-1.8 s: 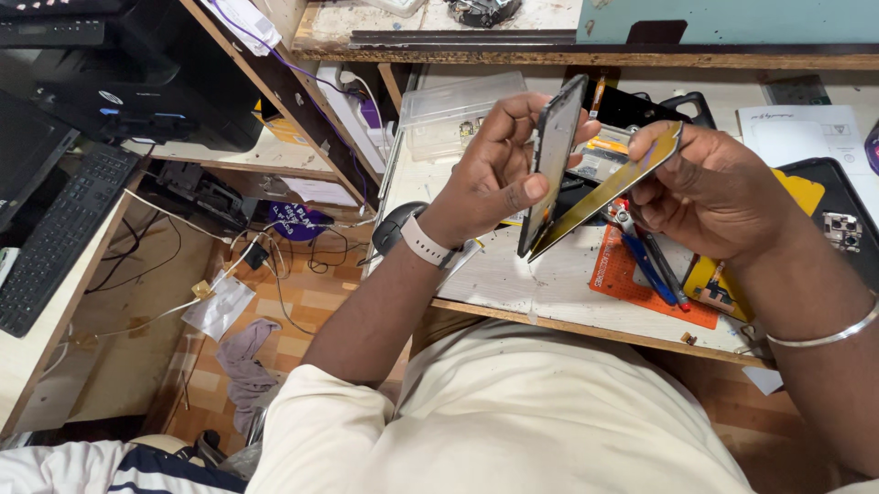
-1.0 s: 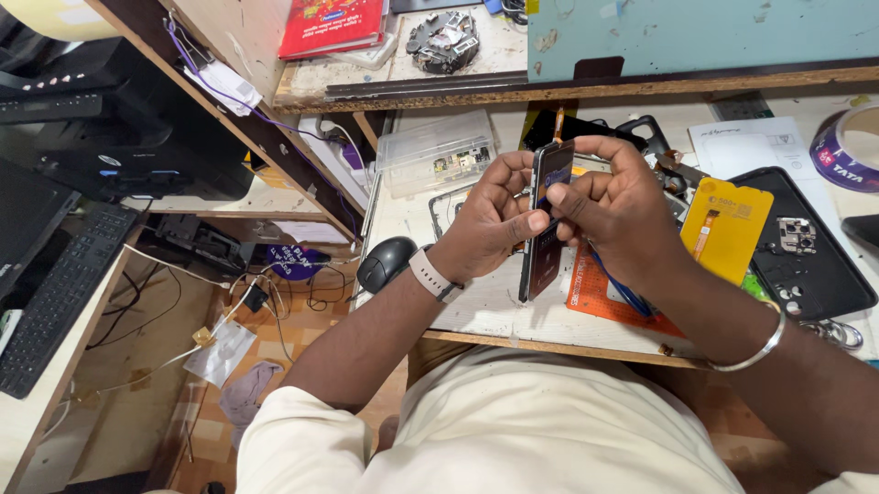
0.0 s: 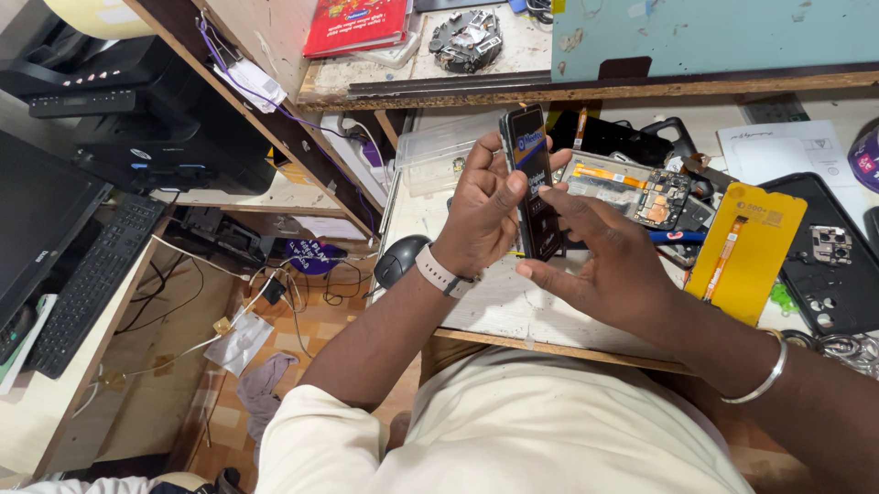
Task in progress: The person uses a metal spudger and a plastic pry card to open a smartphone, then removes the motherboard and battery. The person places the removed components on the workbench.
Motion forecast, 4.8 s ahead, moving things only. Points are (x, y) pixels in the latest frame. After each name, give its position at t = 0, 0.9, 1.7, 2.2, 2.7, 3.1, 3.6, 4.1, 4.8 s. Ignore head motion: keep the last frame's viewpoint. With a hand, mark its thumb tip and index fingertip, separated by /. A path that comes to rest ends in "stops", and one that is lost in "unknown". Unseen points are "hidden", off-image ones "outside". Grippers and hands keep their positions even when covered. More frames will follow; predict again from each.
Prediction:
phone chassis with green motherboard: (518, 189) hidden hidden hidden hidden (541, 172) (563, 174) (567, 225) (583, 230)
replacement screen with Meetoo label: (534, 184) (544, 209) (555, 199) (547, 181) (542, 180) (544, 166) hidden hidden hidden
left hand: (514, 174)/(522, 131) (506, 156)/(540, 154) (528, 166)/(544, 153) (515, 154)/(529, 145) (512, 156)/(521, 138) (502, 162)/(522, 141) (520, 187)/(536, 148) (528, 177)/(564, 175) (560, 195)/(577, 191)
right hand: (527, 273)/(544, 192) (570, 203)/(562, 224) (576, 201)/(567, 201) (568, 223)/(569, 166) (566, 220)/(567, 173) (581, 212)/(580, 175) (575, 228)/(556, 206) (593, 180)/(596, 158) (600, 189)/(604, 181)

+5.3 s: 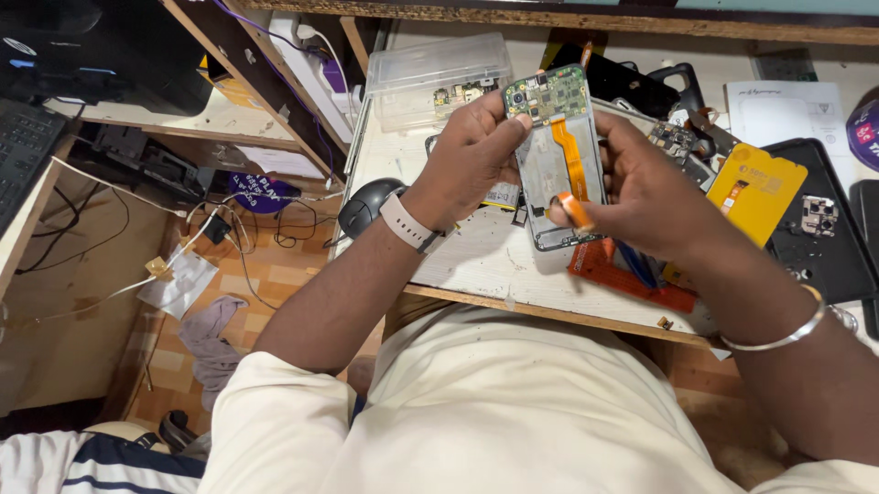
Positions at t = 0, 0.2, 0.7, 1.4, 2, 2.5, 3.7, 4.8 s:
phone chassis with green motherboard: (556, 158) (564, 164) (564, 174) (559, 184) (555, 185) (554, 189) (552, 180) (547, 180)
left hand: (529, 115)/(544, 114) (535, 122)/(549, 123) (556, 157)/(562, 127) (558, 164)/(565, 125) (555, 165)/(564, 131) (553, 172)/(560, 137) (552, 160)/(557, 124) (553, 156)/(557, 124)
right hand: (555, 210)/(561, 126) (548, 182)/(557, 144) (573, 159)/(601, 111) (564, 166)/(562, 147) (565, 177)/(557, 149) (569, 189)/(559, 154) (561, 168)/(553, 139) (560, 175)/(550, 137)

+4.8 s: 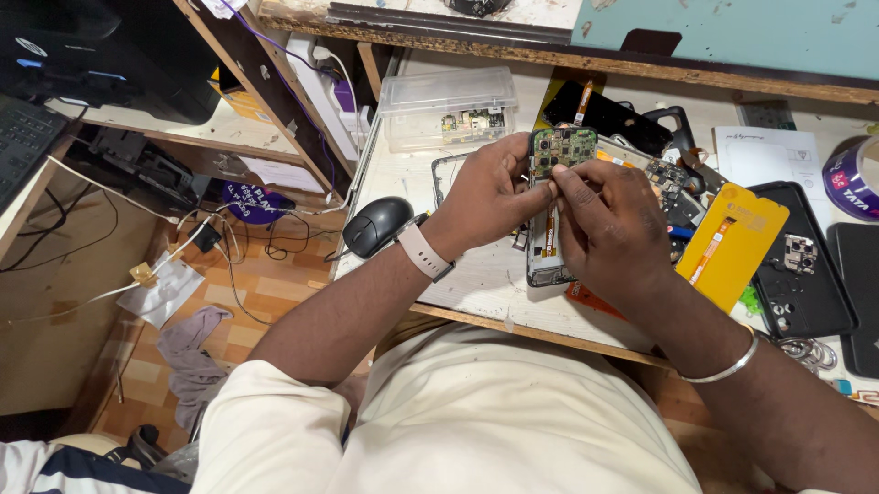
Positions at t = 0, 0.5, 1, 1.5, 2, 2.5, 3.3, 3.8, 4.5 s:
phone chassis with green motherboard: (549, 210) (550, 210) (552, 209) (549, 210) (547, 215) (557, 185) (549, 185) (451, 111) (476, 112)
white phone battery with yellow edges: hidden hidden hidden hidden hidden (509, 215) (509, 215) (509, 215) (551, 162)
left hand: (556, 188)/(560, 158) (555, 188)/(556, 162) (551, 188)/(558, 159) (552, 190)/(555, 159) (553, 197)/(553, 166) (543, 166)/(551, 134) (536, 162)/(539, 137) (426, 86)/(422, 67) (465, 114)/(449, 65)
right hand: (562, 206)/(555, 170) (560, 205)/(557, 167) (566, 199)/(566, 166) (560, 204)/(554, 170) (556, 215)/(551, 177) (573, 206)/(562, 167) (576, 186)/(567, 203) (516, 236)/(556, 182) (584, 147)/(589, 125)

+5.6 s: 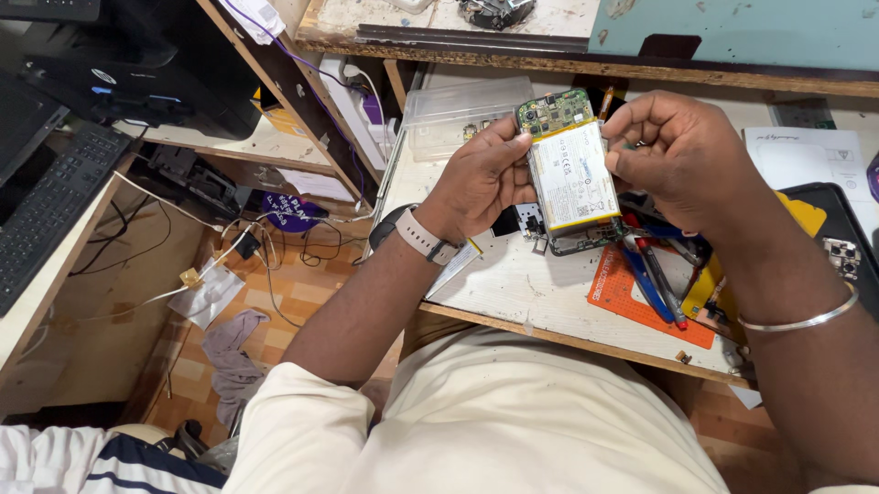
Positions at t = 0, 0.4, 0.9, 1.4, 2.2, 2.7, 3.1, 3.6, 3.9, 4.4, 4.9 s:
phone chassis with green motherboard: (566, 172) (570, 170) (558, 166) (557, 157) (550, 151) (546, 145) (560, 158) (569, 174) (570, 178) (570, 186) (561, 211)
white phone battery with yellow edges: (573, 177) (577, 177) (565, 178) (564, 172) (556, 165) (552, 160) (564, 177) (574, 195) (575, 199) (575, 205) (569, 228)
left hand: (526, 133)/(550, 128) (522, 129)/(550, 122) (543, 159)/(542, 118) (536, 155)/(534, 105) (539, 150)/(532, 105) (536, 146)/(529, 103) (552, 164)/(548, 108) (563, 180)/(558, 125) (563, 185)/(560, 129) (564, 192)/(568, 130) (543, 149)/(558, 146)
right hand: (608, 157)/(605, 137) (614, 157)/(610, 136) (596, 167)/(608, 149) (593, 194)/(578, 179) (609, 206)/(582, 183) (590, 200)/(576, 184) (601, 136)/(586, 137) (594, 147)/(584, 141) (595, 148)/(582, 148) (609, 132)/(601, 124) (689, 148)/(700, 122)

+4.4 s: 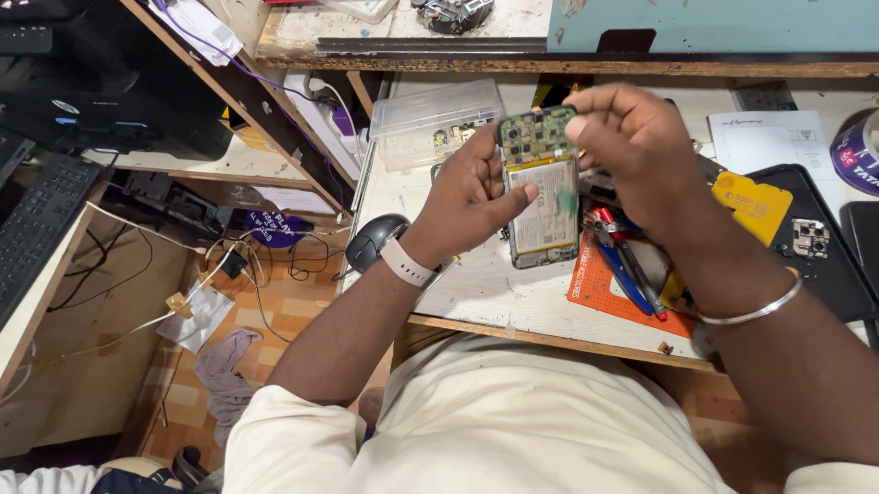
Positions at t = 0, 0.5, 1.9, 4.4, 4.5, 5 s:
phone chassis with green motherboard: (540, 187) (532, 212) (443, 138) (409, 154) (423, 154) (445, 166)
white phone battery with yellow edges: (543, 206) (532, 231) (448, 146) (408, 158) (421, 163) (443, 177)
yellow-backed display panel with flex cable: (742, 226) (742, 226) (873, 187) hidden hidden (685, 266)
left hand: (534, 192)/(533, 131) (509, 152)/(525, 147) (376, 107)/(391, 101) (363, 102)/(384, 101) (378, 107)/(402, 103) (407, 111)/(428, 107)
right hand: (573, 131)/(564, 123) (649, 142)/(659, 115) outside unknown

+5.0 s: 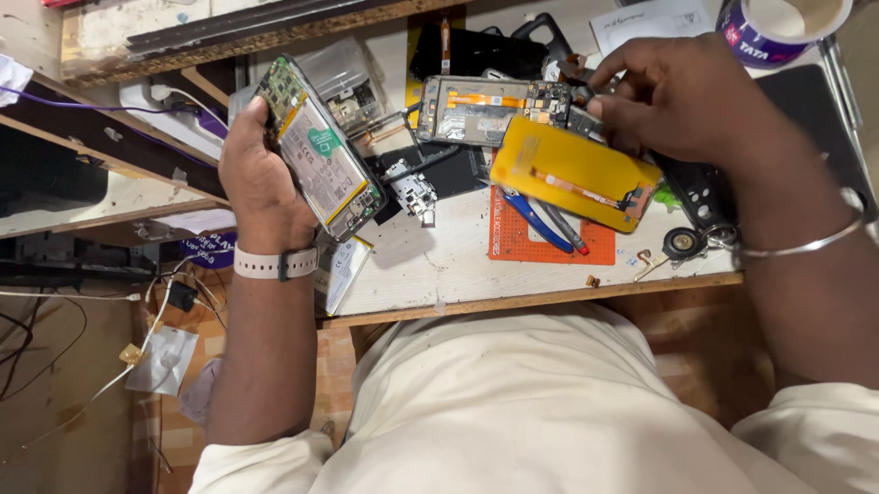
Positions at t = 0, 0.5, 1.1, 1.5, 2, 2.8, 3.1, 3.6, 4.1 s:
phone chassis with green motherboard: (320, 148) (348, 153) (377, 150) (375, 153) (378, 153) (360, 144) (345, 137) (362, 137) (373, 146)
white phone battery with yellow edges: (323, 161) (353, 162) (386, 167) (385, 167) (388, 168) (372, 161) (354, 151) (374, 153) (381, 159)
small orange flex cable part: hidden hidden hidden hidden hidden hidden (706, 166) (605, 167) (485, 168)
left hand: (254, 98)/(275, 87) (282, 95)/(296, 92) (323, 91)/(339, 86) (320, 93)/(336, 89) (323, 94)/(338, 89) (295, 89)/(310, 80) (269, 84)/(286, 71) (298, 83)/(315, 75) (316, 86)/(332, 79)
right hand: (605, 114)/(609, 84) (629, 61)/(640, 50) (684, 7)/(681, 8) outside outside/(660, 7) (677, 174)/(670, 126) (678, 145)/(675, 131) (704, 181)/(706, 137) (501, 159)/(469, 139)

